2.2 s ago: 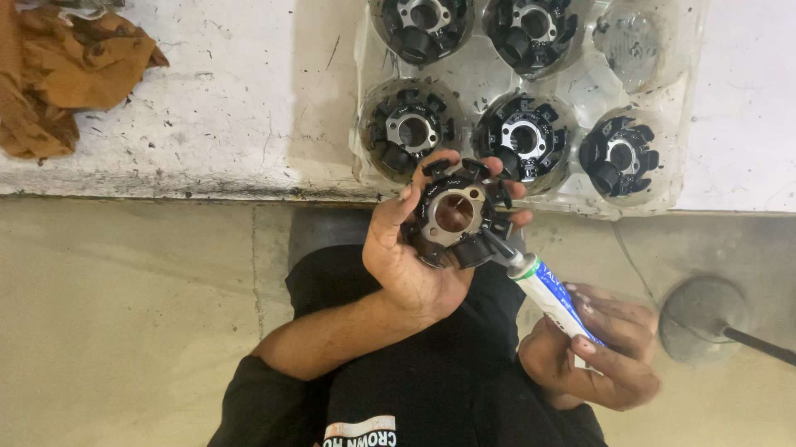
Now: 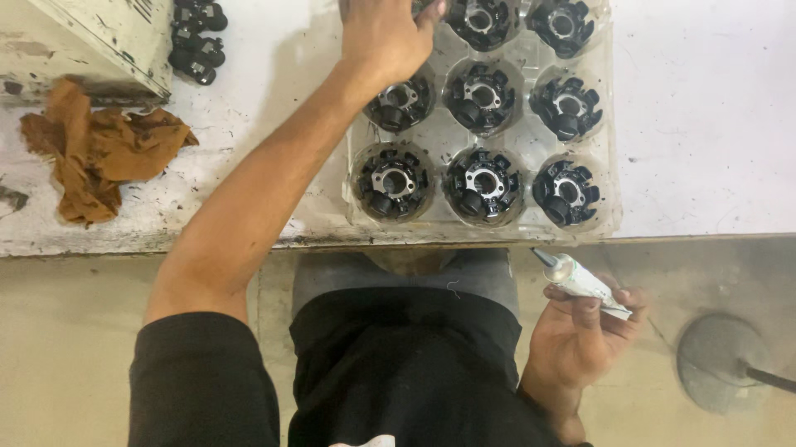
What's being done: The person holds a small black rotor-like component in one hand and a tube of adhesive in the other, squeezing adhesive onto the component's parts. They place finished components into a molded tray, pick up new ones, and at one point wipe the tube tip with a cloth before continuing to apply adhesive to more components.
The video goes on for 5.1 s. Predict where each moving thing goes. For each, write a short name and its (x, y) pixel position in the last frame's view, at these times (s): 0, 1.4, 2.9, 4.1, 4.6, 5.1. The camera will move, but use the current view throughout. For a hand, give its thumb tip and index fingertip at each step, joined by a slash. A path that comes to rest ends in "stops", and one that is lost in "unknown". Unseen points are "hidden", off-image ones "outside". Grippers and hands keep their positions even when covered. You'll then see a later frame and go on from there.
white and blue adhesive tube: (585, 286) (480, 324) (496, 307) (526, 306) (553, 284) (550, 270)
black stator with metal hub: (417, 10) (383, 267) (397, 241) hidden (398, 18) (398, 18)
left hand: (444, 8)/outside (373, 267)/(406, 236) (354, 219)/(394, 203) unknown
right hand: (593, 299)/(617, 293) (492, 333)/(509, 350) (502, 309)/(530, 335) (532, 310)/(569, 329) (559, 292)/(592, 307) (553, 282)/(583, 283)

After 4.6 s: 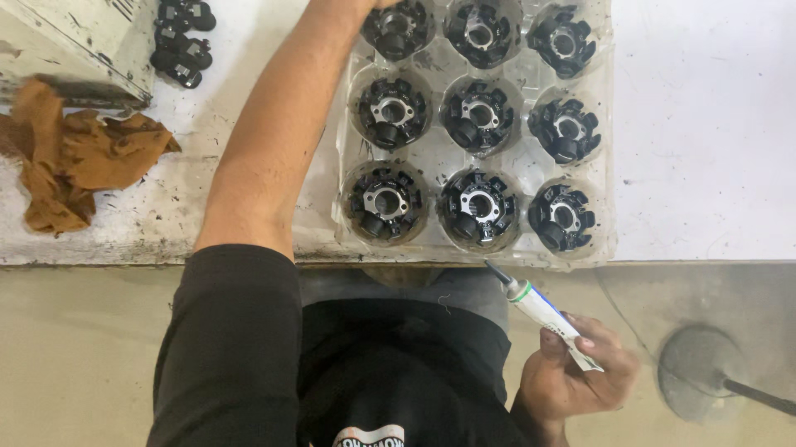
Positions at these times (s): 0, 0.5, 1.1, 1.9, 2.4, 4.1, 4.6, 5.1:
white and blue adhesive tube: (547, 315) (544, 301) (490, 330) (468, 348) (469, 345) (544, 332) (526, 306) (534, 297)
black stator with metal hub: hidden (374, 3) (344, 262) (381, 287) (387, 270) (395, 182) hidden hidden
right hand: (553, 325)/(586, 343) (547, 314)/(578, 315) (498, 340)/(536, 348) (468, 381)/(496, 381) (478, 364)/(498, 376) (546, 343)/(584, 359) (537, 318)/(565, 329) (539, 310)/(565, 314)

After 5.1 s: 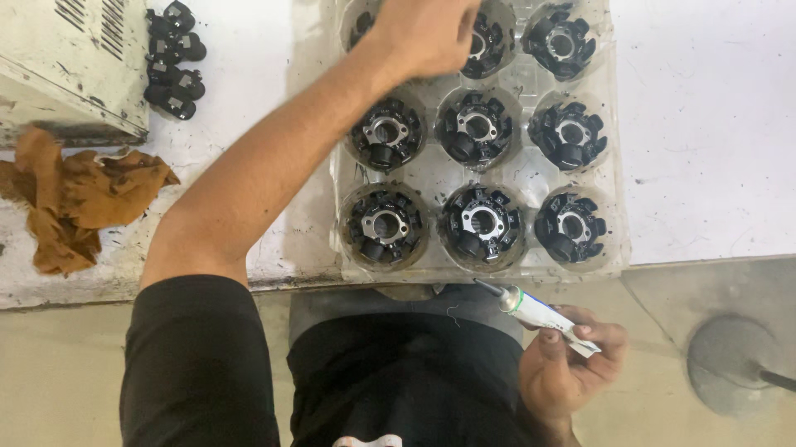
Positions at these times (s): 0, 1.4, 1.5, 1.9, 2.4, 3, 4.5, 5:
white and blue adhesive tube: (545, 317) (486, 370) (478, 382) (468, 386) (463, 383) (483, 374) (537, 362) (576, 326)
black stator with metal hub: hidden (345, 341) (338, 348) (334, 364) (347, 345) (350, 304) hidden (481, 59)
right hand: (550, 330)/(578, 333) (498, 381)/(534, 392) (488, 386)/(524, 412) (471, 385)/(502, 417) (460, 417)/(486, 417) (488, 377)/(522, 408) (546, 386)/(586, 388) (580, 338)/(618, 354)

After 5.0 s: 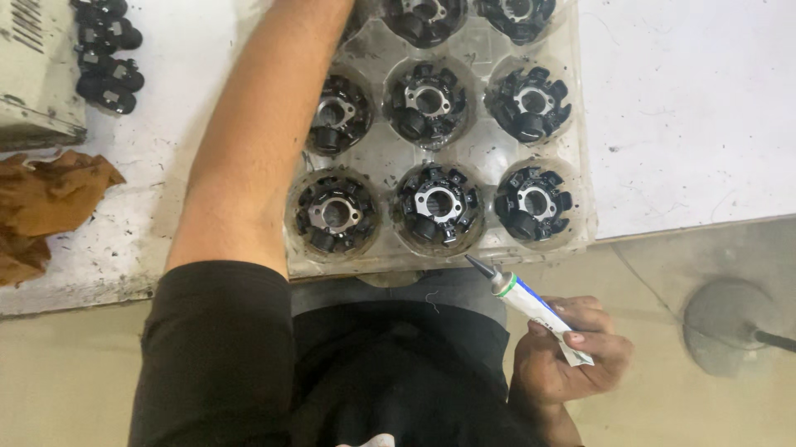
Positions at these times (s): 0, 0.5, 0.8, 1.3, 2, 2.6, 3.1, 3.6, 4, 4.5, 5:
white and blue adhesive tube: (535, 308) (553, 310) (511, 323) (446, 363) (431, 370) (438, 370) (453, 364) (455, 363) (524, 378) (552, 321) (600, 325)
black stator with metal hub: hidden (392, 30) (296, 238) (301, 329) (308, 327) (299, 325) (325, 309) (330, 304) (339, 249) hidden hidden
right hand: (538, 321)/(577, 335) (555, 325)/(590, 328) (505, 332)/(545, 337) (458, 367)/(491, 392) (441, 380)/(465, 402) (446, 371)/(472, 398) (455, 379)/(487, 396) (460, 362)/(495, 392) (532, 380)/(574, 398) (555, 337)/(597, 354) (600, 338)/(635, 358)

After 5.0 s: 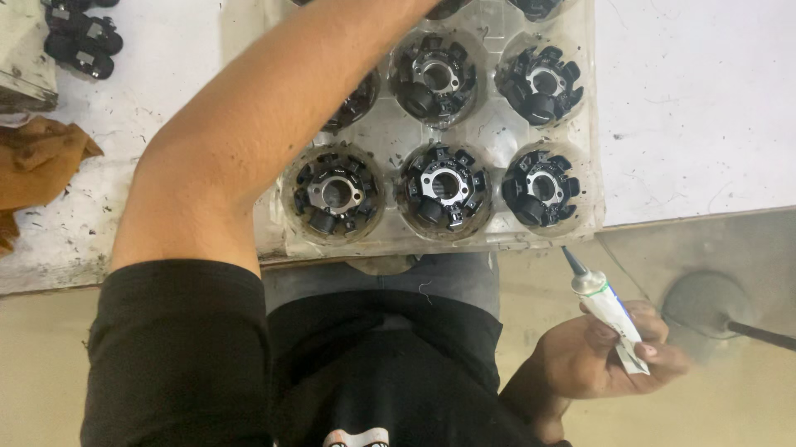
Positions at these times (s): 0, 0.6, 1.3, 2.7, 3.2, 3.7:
white and blue adhesive tube: (609, 313) (617, 331) (452, 351) (421, 359) (437, 358) (435, 355)
black stator with metal hub: (536, 5) (565, 101) (266, 294) (331, 277) (339, 271) (347, 271)
left hand: outside/(517, 10) (580, 104)/(544, 110) (174, 321)/(240, 246) (260, 312)/(302, 267) (241, 273)/(290, 242) (250, 268)/(304, 243)
right hand: (610, 326)/(643, 346) (622, 351)/(654, 355) (457, 361)/(503, 377) (426, 370)/(449, 388) (435, 356)/(474, 390) (434, 351)/(466, 384)

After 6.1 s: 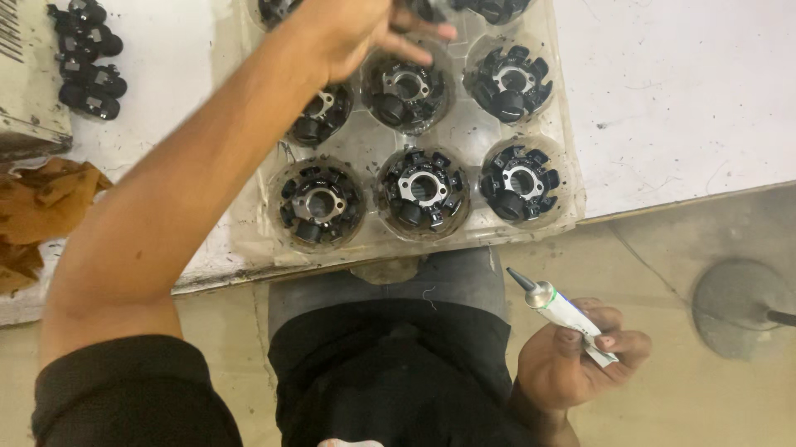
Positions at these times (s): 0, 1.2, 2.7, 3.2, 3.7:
white and blue adhesive tube: (570, 319) (408, 361) (422, 346) (425, 346) (502, 343)
black stator with metal hub: hidden (248, 340) (292, 296) (292, 295) (317, 209)
right hand: (572, 329)/(599, 342) (418, 361)/(443, 391) (419, 365)/(452, 377) (424, 364)/(455, 378) (504, 362)/(551, 372)

